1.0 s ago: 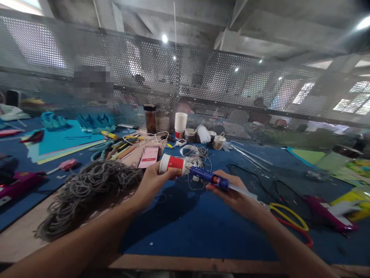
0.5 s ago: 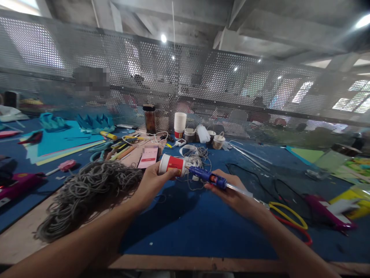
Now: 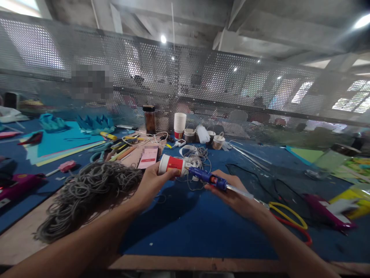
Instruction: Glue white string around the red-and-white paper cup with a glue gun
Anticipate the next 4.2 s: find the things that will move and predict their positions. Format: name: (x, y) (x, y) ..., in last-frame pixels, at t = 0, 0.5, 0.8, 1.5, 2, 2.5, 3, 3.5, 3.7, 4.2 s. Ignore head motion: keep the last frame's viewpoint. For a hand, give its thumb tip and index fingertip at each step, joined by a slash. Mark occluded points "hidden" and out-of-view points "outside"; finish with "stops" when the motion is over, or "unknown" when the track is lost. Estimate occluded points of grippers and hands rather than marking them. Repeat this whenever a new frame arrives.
blue glue gun: (210, 179) (209, 180) (209, 180) (208, 181) (208, 179) (208, 179) (215, 174) (224, 164) (227, 163) (228, 164)
right hand: (208, 188)/(208, 184) (207, 189)/(208, 186) (207, 190)/(208, 187) (207, 191)/(207, 187) (207, 189)/(207, 185) (207, 189)/(207, 185) (211, 183)/(214, 182) (228, 170)/(228, 162) (230, 170)/(233, 164) (230, 168)/(230, 161)

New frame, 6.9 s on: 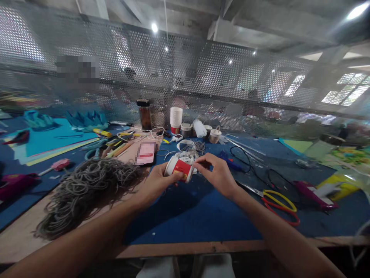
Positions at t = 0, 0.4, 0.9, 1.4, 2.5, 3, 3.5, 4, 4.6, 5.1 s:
red-and-white paper cup: (180, 169) (180, 168) (180, 169) (180, 168) (179, 164) (173, 160) (173, 161) (171, 158) stops
blue glue gun: (229, 161) (229, 161) (229, 161) (229, 161) (229, 161) (224, 157) (226, 156) (216, 160) (210, 168) (210, 167)
left hand: (186, 173)/(184, 170) (186, 174)/(184, 171) (186, 174)/(183, 171) (185, 174)/(183, 171) (181, 167)/(183, 163) (175, 160)/(178, 159) stops
right hand: (196, 164)/(194, 165) (196, 164)/(195, 165) (195, 164)/(195, 166) (195, 165)/(196, 167) (200, 160)/(196, 162) (223, 159)/(224, 154) (229, 160)/(229, 155) (208, 167)/(209, 169) (205, 176)/(209, 177) (205, 175)/(208, 176)

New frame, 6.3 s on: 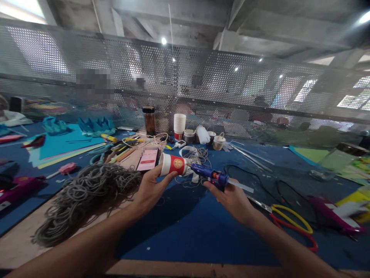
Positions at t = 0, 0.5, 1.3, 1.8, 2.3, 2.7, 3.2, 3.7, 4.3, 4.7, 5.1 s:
blue glue gun: (211, 176) (210, 177) (209, 179) (206, 181) (205, 182) (205, 183) (209, 179) (211, 177) (214, 174) stops
right hand: (206, 182)/(211, 188) (206, 183)/(211, 189) (204, 187)/(209, 189) (203, 189)/(209, 190) (203, 190)/(210, 191) (202, 190)/(210, 193) (205, 186)/(210, 188) (206, 183)/(210, 185) (207, 181)/(210, 185) stops

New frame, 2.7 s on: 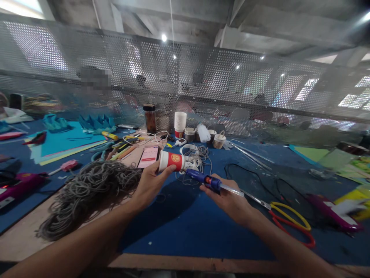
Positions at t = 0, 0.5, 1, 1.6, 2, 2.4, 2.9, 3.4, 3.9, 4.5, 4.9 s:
red-and-white paper cup: (172, 161) (173, 162) (174, 163) (175, 164) (177, 165) (176, 165) (173, 162) (173, 165) (173, 165) (172, 166) (176, 168)
blue glue gun: (205, 180) (210, 176) (211, 174) (214, 171) (214, 170) (214, 170) (227, 159) (229, 161) (228, 164) (233, 168) (233, 168)
left hand: (176, 166)/(177, 163) (177, 168)/(178, 164) (178, 170)/(178, 164) (178, 174)/(180, 167) (178, 175)/(181, 169) (178, 173)/(180, 169) (176, 166)/(176, 164) (175, 165)/(177, 163) (175, 165)/(177, 164) (174, 165)/(179, 163) (179, 170)/(181, 168)
right hand: (203, 188)/(211, 190) (206, 183)/(211, 185) (207, 181)/(210, 182) (208, 178)/(211, 182) (209, 177)/(212, 184) (209, 178)/(211, 183) (220, 164)/(221, 167) (233, 169)/(234, 161) (229, 165)/(226, 160) (188, 184)/(192, 174) (197, 172)/(197, 173)

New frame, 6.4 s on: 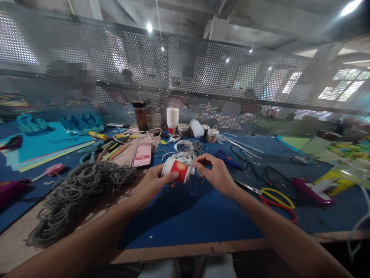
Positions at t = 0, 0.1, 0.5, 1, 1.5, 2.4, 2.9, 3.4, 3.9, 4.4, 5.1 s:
red-and-white paper cup: (177, 171) (177, 170) (177, 170) (177, 170) (177, 170) (177, 171) (177, 168) (176, 169) (175, 170) (168, 162) (169, 162)
right hand: (195, 163)/(195, 165) (195, 164)/(195, 165) (195, 164)/(194, 166) (194, 165)/(194, 166) (194, 165)/(193, 167) (193, 166)/(193, 168) (191, 170)/(191, 163) (194, 173)/(190, 166) (194, 171)/(190, 164) (202, 166)/(200, 159) (229, 160)/(230, 157)

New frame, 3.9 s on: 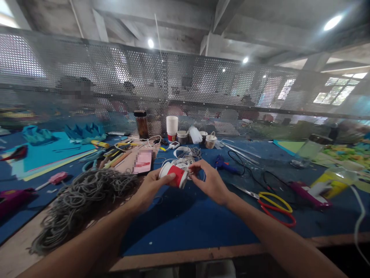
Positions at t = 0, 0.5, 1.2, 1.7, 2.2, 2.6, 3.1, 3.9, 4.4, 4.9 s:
red-and-white paper cup: (174, 175) (168, 167) (168, 168) stops
blue glue gun: (225, 164) (225, 164) (222, 163) (213, 159) (214, 163) (213, 164) stops
left hand: (176, 174)/(178, 175) (171, 169)/(173, 167) (171, 169)/(172, 167) (172, 169)/(173, 166) (174, 174)/(174, 167) (174, 175)/(175, 168) stops
right hand: (192, 176)/(189, 169) (200, 171)/(198, 164) (227, 165)/(228, 162) (209, 167)/(211, 171) (206, 171)/(211, 177) (206, 172)/(213, 180) (206, 171)/(212, 177) (206, 171)/(213, 179) (206, 172)/(212, 178) (206, 173)/(210, 178)

